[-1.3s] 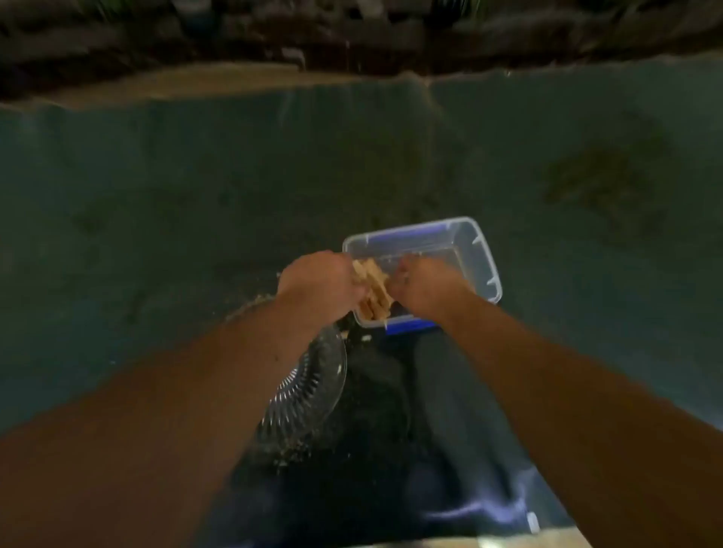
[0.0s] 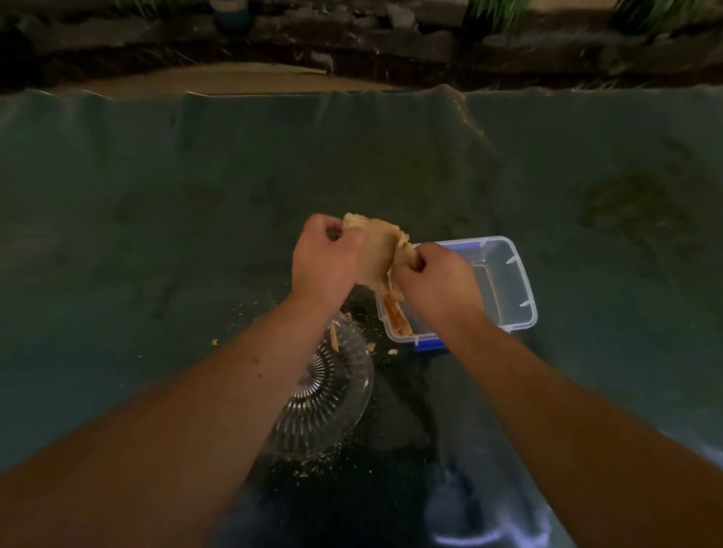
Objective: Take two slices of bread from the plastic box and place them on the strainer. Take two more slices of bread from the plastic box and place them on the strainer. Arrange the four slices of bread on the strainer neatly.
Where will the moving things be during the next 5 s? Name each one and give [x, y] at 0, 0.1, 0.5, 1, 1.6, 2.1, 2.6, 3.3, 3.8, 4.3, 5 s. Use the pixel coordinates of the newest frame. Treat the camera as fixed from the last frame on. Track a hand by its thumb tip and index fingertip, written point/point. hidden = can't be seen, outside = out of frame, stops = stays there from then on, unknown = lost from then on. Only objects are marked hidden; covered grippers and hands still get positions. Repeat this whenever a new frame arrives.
bread slice: [371, 251] [335, 258] [266, 347] stops
bread slice: [403, 260] [377, 264] [326, 339] [328, 334] [338, 346] stops
bread slice: [393, 316] [393, 316] [393, 316] [393, 316] [393, 316] [393, 316] [393, 310] [265, 367] [273, 379] [267, 418] [272, 420]
bread slice: [400, 315] [400, 315] [400, 315] [400, 315] [400, 315] [396, 301] [408, 294] [327, 362] [320, 372] [332, 422] [329, 427]
left hand: [355, 230]/[350, 228] [310, 234]/[306, 231] [255, 354]/[240, 325] [293, 381]/[287, 345] [368, 282]/[349, 307] [408, 299]/[376, 321] [395, 301]/[385, 300] [255, 373]/[244, 352] [280, 384]/[265, 346] [273, 408]/[269, 392] [280, 381]/[274, 363]
right hand: [401, 261]/[405, 276] [378, 262]/[383, 278] [340, 356]/[352, 338] [326, 369]/[310, 348] [393, 291]/[397, 290] [393, 324]/[395, 312] [410, 290]/[417, 305] [342, 371]/[349, 373] [315, 375]/[324, 337] [328, 393]/[326, 380] [314, 375]/[316, 355]

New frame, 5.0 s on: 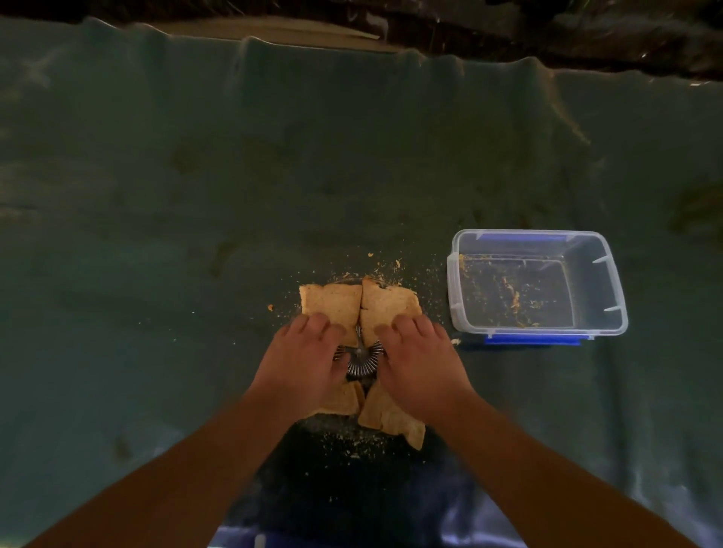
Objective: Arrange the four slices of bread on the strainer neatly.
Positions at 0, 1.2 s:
bread slice: [393, 411] [380, 391]
left hand: [344, 358]/[337, 337] [353, 371]/[346, 320]
right hand: [381, 355]/[381, 335] [366, 360]/[371, 319]

